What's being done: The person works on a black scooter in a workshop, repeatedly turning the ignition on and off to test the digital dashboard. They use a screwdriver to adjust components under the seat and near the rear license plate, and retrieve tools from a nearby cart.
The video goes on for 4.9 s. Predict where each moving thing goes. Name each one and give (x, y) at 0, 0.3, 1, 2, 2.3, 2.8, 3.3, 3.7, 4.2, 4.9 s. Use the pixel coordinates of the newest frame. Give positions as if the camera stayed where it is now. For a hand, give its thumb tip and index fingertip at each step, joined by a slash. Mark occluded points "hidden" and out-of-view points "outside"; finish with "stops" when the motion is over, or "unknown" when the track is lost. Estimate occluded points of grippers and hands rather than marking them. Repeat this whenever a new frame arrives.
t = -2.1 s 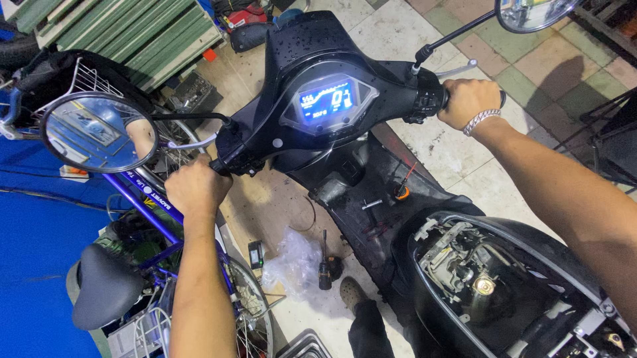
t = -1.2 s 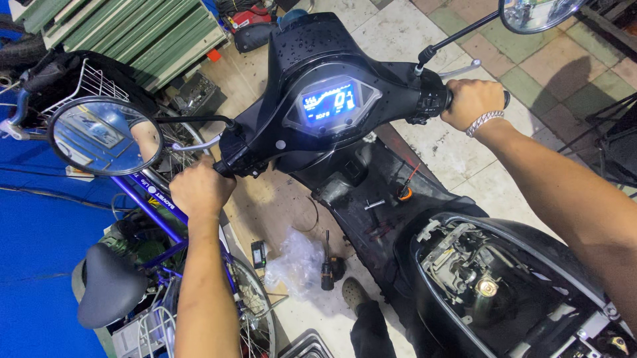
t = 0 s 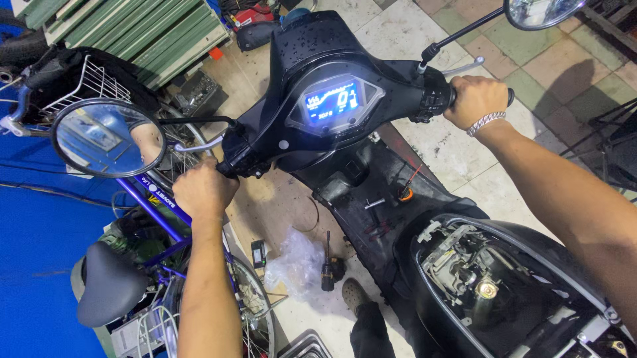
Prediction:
right hand: (445, 99)/(457, 97) (443, 95)/(457, 95) (456, 104)/(456, 95) (451, 96)/(453, 84) stops

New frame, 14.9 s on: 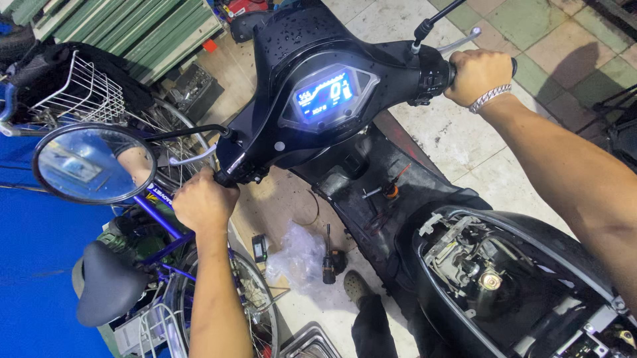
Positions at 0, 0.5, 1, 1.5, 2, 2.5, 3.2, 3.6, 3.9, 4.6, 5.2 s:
left hand: (225, 185)/(213, 179) (224, 185)/(211, 178) (408, 267)/(402, 243) (479, 356)/(491, 331) (468, 343)/(490, 323) (470, 345)/(490, 328) outside/(490, 330) outside/(407, 343) (398, 350)/(390, 330) (246, 214)/(247, 207) (188, 114)/(193, 113)
right hand: (447, 77)/(459, 72) (449, 93)/(463, 49) (472, 332)/(489, 317) outside outside outside outside outside/(445, 357) outside/(414, 339) (262, 212)/(267, 195) (184, 109)/(193, 103)

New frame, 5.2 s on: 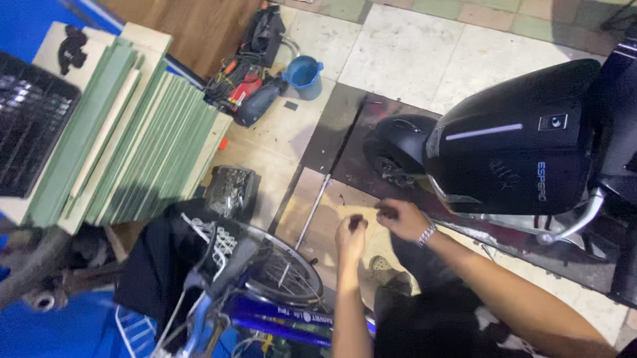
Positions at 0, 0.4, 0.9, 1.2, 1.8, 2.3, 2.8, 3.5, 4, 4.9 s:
left hand: (363, 222)/(360, 218) (370, 100)/(368, 99) (337, 9)/(338, 13) outside outside outside outside outside outside outside
right hand: (378, 218)/(376, 207) (383, 116)/(385, 110) (347, 2)/(350, 1) outside outside outside outside outside outside outside

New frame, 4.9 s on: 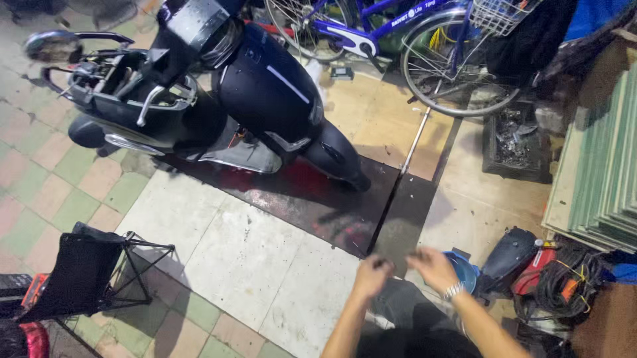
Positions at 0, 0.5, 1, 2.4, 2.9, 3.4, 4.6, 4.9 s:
black scooter handlebar with digital dashboard: (189, 30) (189, 30) (189, 30) (189, 30) (197, 22) (202, 21) (198, 21) (195, 20)
left hand: (390, 261)/(392, 260) (360, 115)/(364, 116) (326, 12)/(327, 15) outside outside outside outside outside
right hand: (409, 256)/(406, 250) (382, 99)/(381, 100) (321, 5)/(320, 9) outside/(148, 8) (148, 81)/(144, 85) stops

